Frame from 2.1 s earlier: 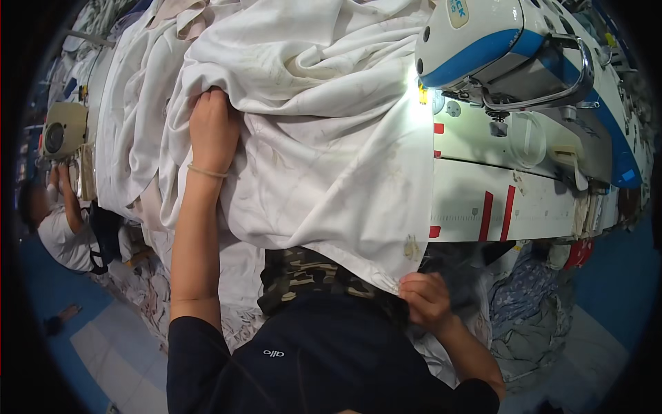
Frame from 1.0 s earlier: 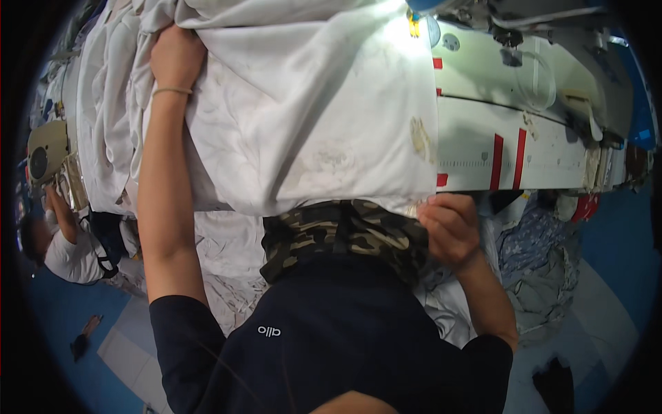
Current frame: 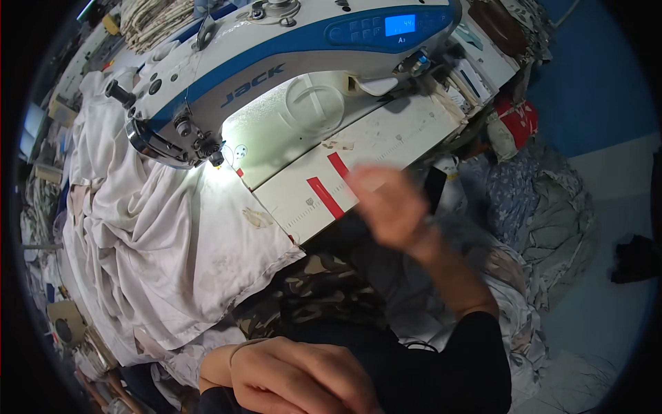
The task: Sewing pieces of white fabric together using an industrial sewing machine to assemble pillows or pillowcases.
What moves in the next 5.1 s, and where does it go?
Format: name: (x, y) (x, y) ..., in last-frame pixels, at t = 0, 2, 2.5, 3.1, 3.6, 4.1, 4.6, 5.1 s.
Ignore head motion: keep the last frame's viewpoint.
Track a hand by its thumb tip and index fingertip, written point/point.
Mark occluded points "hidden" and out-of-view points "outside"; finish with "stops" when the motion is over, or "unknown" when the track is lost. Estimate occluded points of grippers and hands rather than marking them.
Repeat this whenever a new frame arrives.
small satin label: hidden (213, 282) (224, 280) (225, 273) (209, 227) (205, 197) (203, 172) (201, 169)
left hand: outside (225, 270)/(244, 258) (243, 269)/(239, 260) (234, 265)/(237, 258) (212, 222)/(209, 218) (218, 171)/(214, 171) (219, 179)/(207, 168) (225, 196)/(221, 175)
right hand: (362, 196)/(354, 183) (240, 264)/(237, 253) (243, 256)/(235, 231) (246, 245)/(242, 225) (266, 245)/(256, 237) (263, 243)/(252, 233) (266, 166)/(233, 170) (264, 163)/(232, 166)

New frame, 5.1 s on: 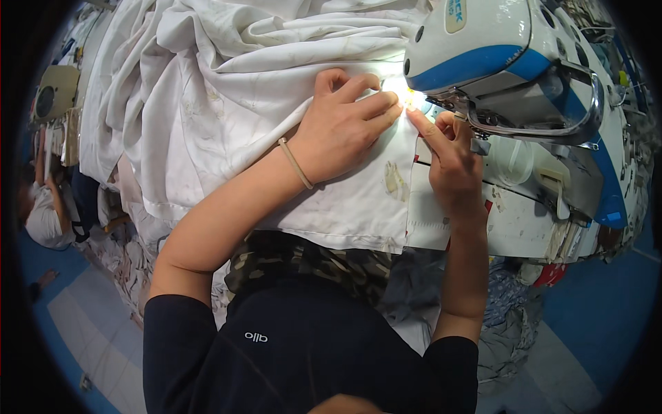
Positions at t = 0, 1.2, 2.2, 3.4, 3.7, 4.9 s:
white fabric pillowcase: (284, 124) (266, 165) (294, 139) (325, 55) (336, 34) (295, 55)
left hand: (376, 128)/(397, 109) (361, 225)/(375, 212) (243, 153)/(240, 147) (274, 32)/(280, 18) outside (389, 161)/(396, 148)
right hand: (435, 140)/(414, 113) (395, 231)/(399, 214) (389, 242)/(383, 242) (408, 140)/(408, 140) (410, 132)/(408, 132) (425, 160)/(424, 151)

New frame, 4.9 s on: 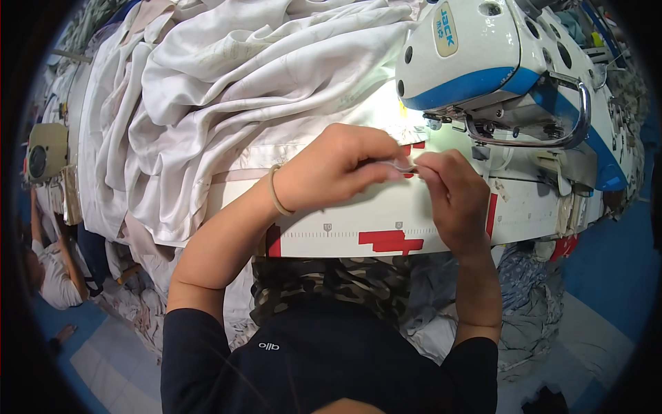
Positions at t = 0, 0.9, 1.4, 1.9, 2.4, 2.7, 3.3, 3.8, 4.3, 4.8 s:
white fabric pillowcase: (290, 88) (295, 83) (302, 79) (317, 68) (306, 69) (302, 79) (298, 81) stops
thin white ribbon strip: (401, 167) (340, 115) (335, 105) (352, 105) (346, 105) stops
left hand: (398, 177)/(402, 163) (391, 181)/(403, 136) (389, 176)/(400, 131) (388, 173)/(403, 130) (391, 185)/(403, 133) (398, 183)/(404, 134) (398, 181)/(404, 128) (397, 184)/(406, 132) (396, 179)/(405, 125) (396, 180)/(405, 126)
right hand: (430, 169)/(428, 161) (420, 132)/(420, 119) (493, 132)/(500, 112) (477, 118)/(484, 110) (502, 126)/(509, 116) (505, 136)/(512, 123) (456, 137)/(468, 122) (467, 143)/(477, 129) (486, 132)/(485, 129) (485, 125)/(486, 114)

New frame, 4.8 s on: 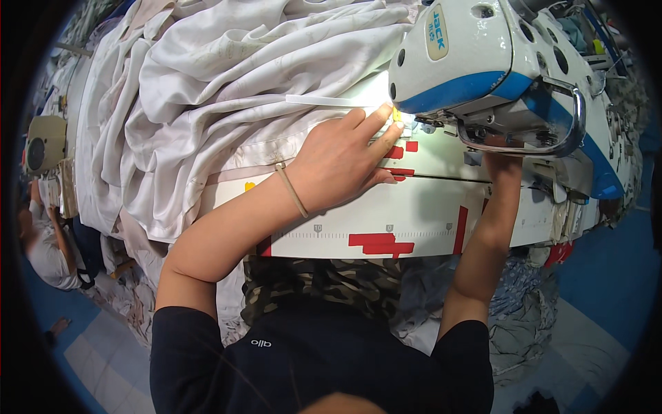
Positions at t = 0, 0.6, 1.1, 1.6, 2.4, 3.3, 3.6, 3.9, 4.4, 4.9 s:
white fabric pillowcase: (288, 81) (294, 65) (266, 81) (254, 191) (285, 229) (294, 224) (279, 203) (302, 203) (300, 220) (301, 212)
thin white ribbon strip: (336, 101) (361, 100) hidden hidden (384, 169) stops
left hand: (388, 182)/(398, 127) (390, 174)/(402, 131) (163, 79)/(166, 72) (174, 228)/(164, 200) (236, 208)/(221, 171) (223, 172)/(212, 161) (151, 93)/(153, 81) (252, 166)/(253, 129) (363, 329)/(385, 317) (372, 310)/(375, 302)
right hand: (481, 128)/(482, 117) (478, 114)/(486, 103) (282, 299)/(265, 280) (266, 256)/(266, 213) (391, 260)/(399, 225) (384, 273)/(356, 238) (360, 298)/(350, 286) (356, 296)/(350, 287) (365, 304)/(361, 307) (394, 288)/(388, 281)

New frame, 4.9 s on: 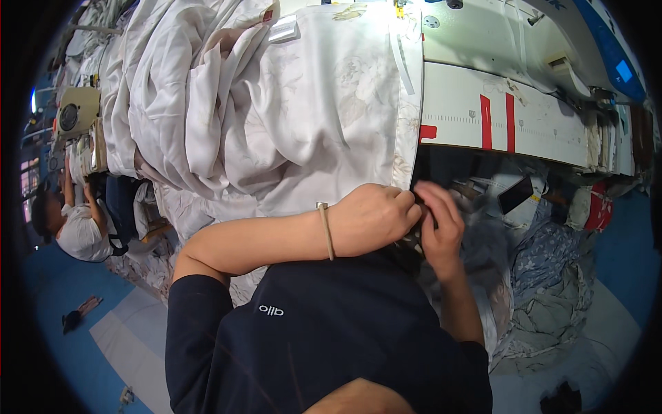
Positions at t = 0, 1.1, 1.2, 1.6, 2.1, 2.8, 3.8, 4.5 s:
white fabric pillowcase: (321, 114) (320, 103) (323, 100) (339, 122) (353, 110) (366, 124) (338, 118) (338, 96)
thin white ribbon strip: (402, 60) (402, 60) (402, 60) (402, 60) (400, 38) (419, 33) outside outside
left hand: (398, 225)/(401, 215) (362, 222)/(392, 188) (396, 136)/(413, 100) (393, 81)/(406, 49) (400, 60)/(402, 30) (409, 56)/(408, 33) (393, 57)/(398, 31) (382, 47)/(392, 18)
right hand: (423, 205)/(415, 191) (424, 188)/(410, 180) (425, 189)/(411, 180) (431, 193)/(419, 188) (482, 150)/(479, 142) (523, 103)/(520, 105) (419, 191)/(412, 182) (446, 96)/(444, 76)

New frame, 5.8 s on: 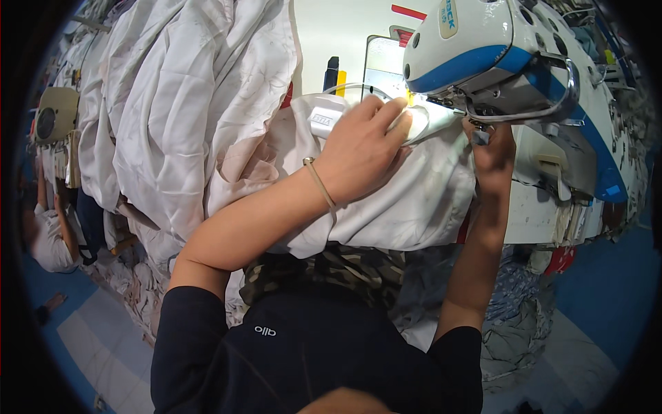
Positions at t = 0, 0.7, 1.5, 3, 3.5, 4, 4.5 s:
white fabric pillowcase: (362, 207) (332, 203) (333, 182) (327, 197) (314, 185) (316, 155) (326, 138)
thin white ribbon strip: (422, 124) (369, 55) stops
left hand: (401, 153)/(407, 121) (393, 151)/(407, 122) (388, 144)/(407, 123) (299, 196)/(330, 186) (358, 291)/(370, 284) (380, 197)/(402, 177) (377, 170)/(402, 154)
right hand: (465, 126)/(478, 113) (408, 212)/(406, 196) (401, 220)/(403, 195) (369, 286)/(367, 286) (395, 265)/(396, 259) (392, 279)/(386, 277) (392, 272)/(386, 267)

